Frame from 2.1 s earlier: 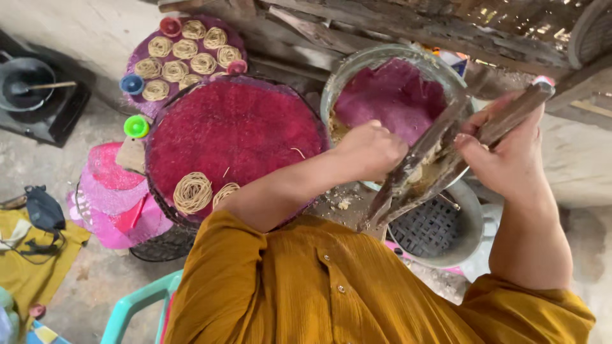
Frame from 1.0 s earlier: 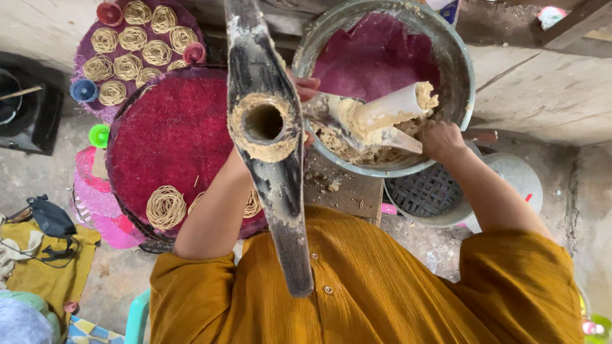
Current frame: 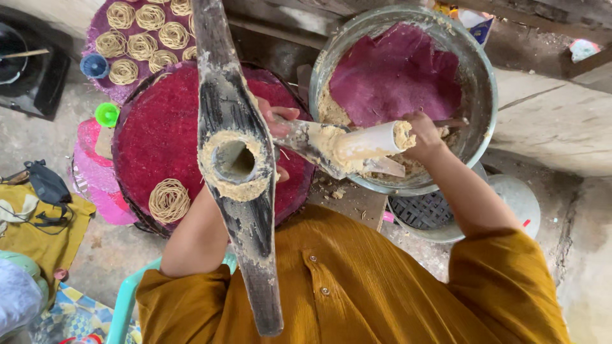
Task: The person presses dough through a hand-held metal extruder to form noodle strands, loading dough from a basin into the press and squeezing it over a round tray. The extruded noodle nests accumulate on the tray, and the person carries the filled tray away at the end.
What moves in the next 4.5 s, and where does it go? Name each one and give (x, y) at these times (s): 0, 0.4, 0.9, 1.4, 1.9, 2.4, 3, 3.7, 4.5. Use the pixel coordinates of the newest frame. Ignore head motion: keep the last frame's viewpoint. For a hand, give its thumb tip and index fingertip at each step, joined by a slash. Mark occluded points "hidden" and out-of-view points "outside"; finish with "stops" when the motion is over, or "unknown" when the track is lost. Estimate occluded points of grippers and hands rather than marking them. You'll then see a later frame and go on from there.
dark wooden press mold with cylinder hole: (234, 161) (230, 169) (229, 164) (376, 123) (395, 92) (381, 81) (385, 89) (388, 102) (401, 94)
wooden press plunger with white piston: (332, 149) (328, 154) (324, 159) (357, 154) (371, 137) (370, 136) (366, 138) (365, 143) (388, 132)
wooden-handled dough spatula: (442, 125) (424, 154) (434, 161) (514, 112) (521, 114) (540, 106) (508, 117) (442, 117) (436, 113)
left hand: (289, 175)/(278, 138) (282, 185)/(274, 141) (283, 187)/(280, 140) (369, 135)/(379, 107) (387, 107)/(380, 87) (375, 95)/(367, 81) (372, 105)/(369, 84) (382, 114)/(378, 92) (393, 104)/(389, 91)
right hand: (395, 141)/(391, 127) (373, 155)/(377, 144) (420, 166)/(417, 157) (527, 126)/(518, 103) (450, 110)/(439, 89) (526, 96)/(545, 86) (460, 115)/(474, 100) (439, 115)/(457, 106) (431, 119)/(431, 116)

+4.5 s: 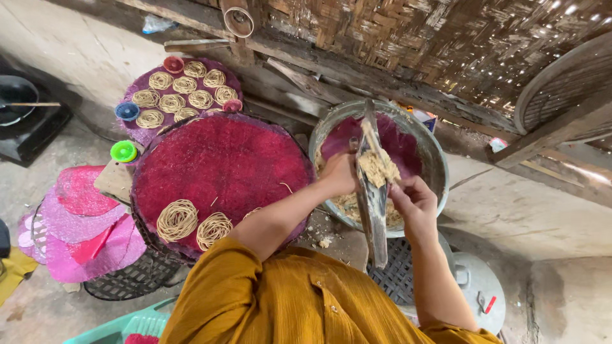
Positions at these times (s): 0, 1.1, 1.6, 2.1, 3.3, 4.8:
dark wooden press mold with cylinder hole: (371, 172) (351, 153) (343, 143) (311, 127) (318, 178) (319, 189)
wooden press plunger with white piston: (361, 201) (345, 199) (349, 210) (358, 190) (339, 168) (354, 182)
wooden-handled dough spatula: (398, 183) (402, 209) (409, 205) (412, 192) hidden hidden
left hand: (365, 178)/(362, 169) (345, 165)/(343, 157) (343, 155)/(342, 139) (320, 159)/(333, 124) (321, 188)/(318, 167) (233, 96)/(262, 113)
right hand: (394, 191)/(395, 189) (401, 211)/(409, 206) (411, 212)/(418, 205) (390, 219)/(357, 193) (350, 220)/(358, 149) (391, 222)/(377, 204)

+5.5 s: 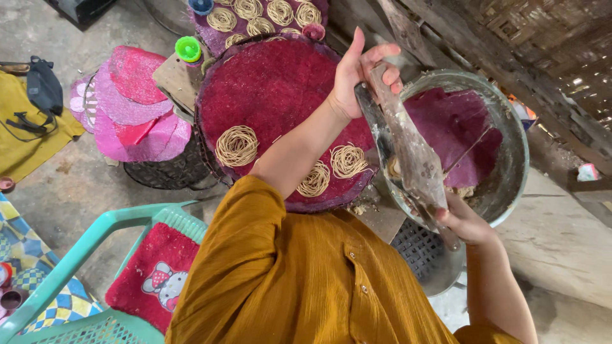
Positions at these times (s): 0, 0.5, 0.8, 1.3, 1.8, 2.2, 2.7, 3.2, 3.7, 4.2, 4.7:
dark wooden press mold with cylinder hole: (389, 161) (345, 130) (345, 133) (341, 119) (338, 131) (333, 107) (306, 100) (293, 104) (306, 118) (386, 96) (439, 173)
wooden press plunger with white piston: (419, 164) (379, 126) (376, 124) (377, 120) (370, 135) (364, 100) (335, 94) (320, 94) (332, 112) (413, 94) (492, 186)
left hand: (353, 30)/(395, 49) outside (273, 5)/outside outside (271, 23)/(315, 7) outside outside outside (215, 14)/outside (386, 110)/(379, 91) (413, 174)/(417, 166)
right hand: (441, 216)/(422, 188) (408, 157)/(379, 166) (408, 157)/(392, 170) (403, 159)/(400, 162) (396, 173)/(393, 174) (409, 135)/(392, 156) (373, 122)/(370, 118) (363, 127)/(363, 108) (368, 142)/(371, 126) (431, 137)/(406, 151) (467, 180)/(497, 167)

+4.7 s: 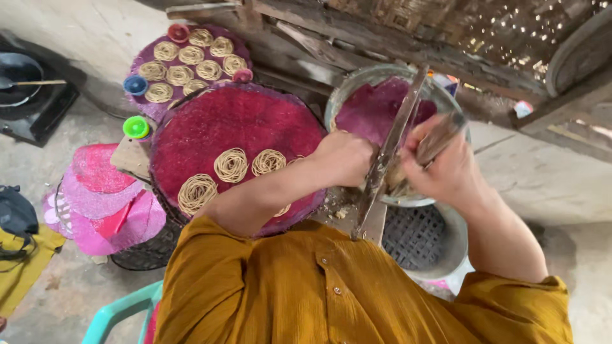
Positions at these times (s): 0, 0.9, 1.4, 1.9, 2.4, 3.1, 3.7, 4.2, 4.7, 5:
dark wooden press mold with cylinder hole: (387, 158) (274, 148) (246, 170) (268, 173) (284, 180) (282, 179) (288, 161) (365, 156) (368, 139) (367, 131)
wooden press plunger with white piston: (426, 151) (365, 164) (341, 169) (355, 175) (357, 179) (352, 175) (324, 189) (347, 191) (348, 174) (351, 173)
wooden-handled dough spatula: hidden (411, 122) (453, 188) (405, 196) (431, 190) (429, 190) (427, 190) (458, 153) (447, 145) (483, 120)
left hand: (366, 166)/(367, 158) (320, 163)/(313, 141) (293, 177)/(285, 155) (311, 181)/(302, 157) (324, 185)/(316, 159) (318, 185)/(313, 155) (302, 188)/(302, 156) (366, 159)/(363, 145) (358, 149)/(360, 131) (359, 143)/(358, 128)
right hand: (406, 154)/(421, 134) (384, 146)/(385, 139) (432, 199)/(433, 192) (389, 201)/(398, 200) (395, 191)/(405, 187) (369, 196)/(370, 195) (428, 196)/(426, 188) (472, 167)/(464, 159) (408, 144)/(404, 134) (477, 120)/(497, 119)

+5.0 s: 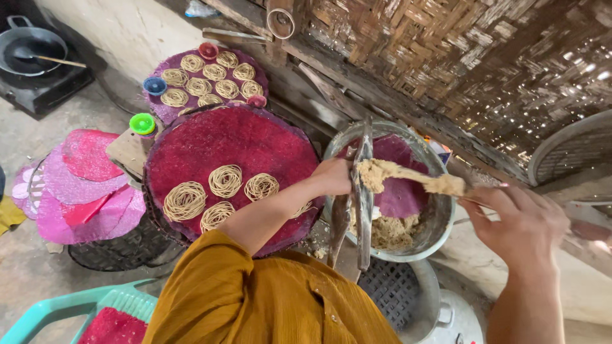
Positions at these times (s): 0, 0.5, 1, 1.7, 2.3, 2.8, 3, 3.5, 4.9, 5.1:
dark wooden press mold with cylinder hole: (363, 180) (367, 186) (360, 183) (351, 170) (377, 181) (386, 185) (374, 171) (359, 148) (316, 210) (305, 190)
wooden press plunger with white piston: (340, 215) (340, 218) (339, 214) (337, 205) (358, 218) (359, 226) (357, 215) (352, 211) (362, 173) (378, 177)
wooden-handled dough spatula: (469, 194) (450, 209) (455, 203) (463, 203) (418, 211) (417, 214) (420, 231) (435, 230) (419, 254) (419, 254)
left hand: (354, 188)/(355, 174) (355, 197)/(354, 180) (349, 189)/(349, 177) (346, 181)/(347, 165) (366, 187)/(364, 174) (366, 187)/(375, 180) (367, 185)/(367, 172) (364, 160)/(366, 140) (319, 216)/(329, 185) (308, 199)/(310, 181)
right hand: (463, 193)/(481, 195) (427, 208)/(432, 201) (447, 211)/(462, 201) (448, 206)/(461, 204) (411, 214)/(423, 214) (412, 219)/(419, 216) (417, 236)/(423, 231) (435, 235)/(438, 234) (384, 172)/(348, 182) (383, 196)/(372, 157)

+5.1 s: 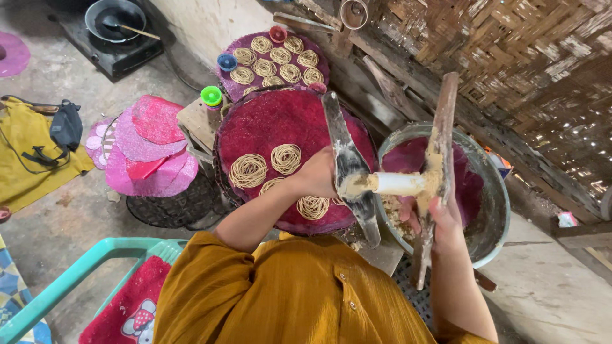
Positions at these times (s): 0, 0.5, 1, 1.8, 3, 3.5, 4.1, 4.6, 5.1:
dark wooden press mold with cylinder hole: (354, 183) (353, 190) (311, 205) (237, 231) (246, 239) (253, 239) hidden hidden (239, 187)
wooden press plunger with white piston: (435, 182) (393, 185) (227, 182) (166, 212) (194, 225) (197, 225) (216, 219) (228, 212) (274, 195)
round woven tray with red mesh liner: (295, 161) (295, 161) (295, 161) (307, 160) (318, 158) stops
left hand: (356, 192)/(360, 175) (351, 200)/(351, 179) (235, 205)/(242, 170) (206, 213)/(220, 195) (212, 214)/(231, 212) (212, 203)/(241, 198) (209, 193)/(243, 188) (218, 195)/(238, 171) (274, 226)/(283, 179)
right hand: (439, 202)/(430, 160) (369, 225)/(408, 173) (395, 164)/(395, 153) (373, 217)/(366, 218) (319, 238)/(322, 235) (341, 238)/(336, 233) (352, 220)/(346, 211) (341, 216)/(336, 209) (425, 255)/(428, 239)

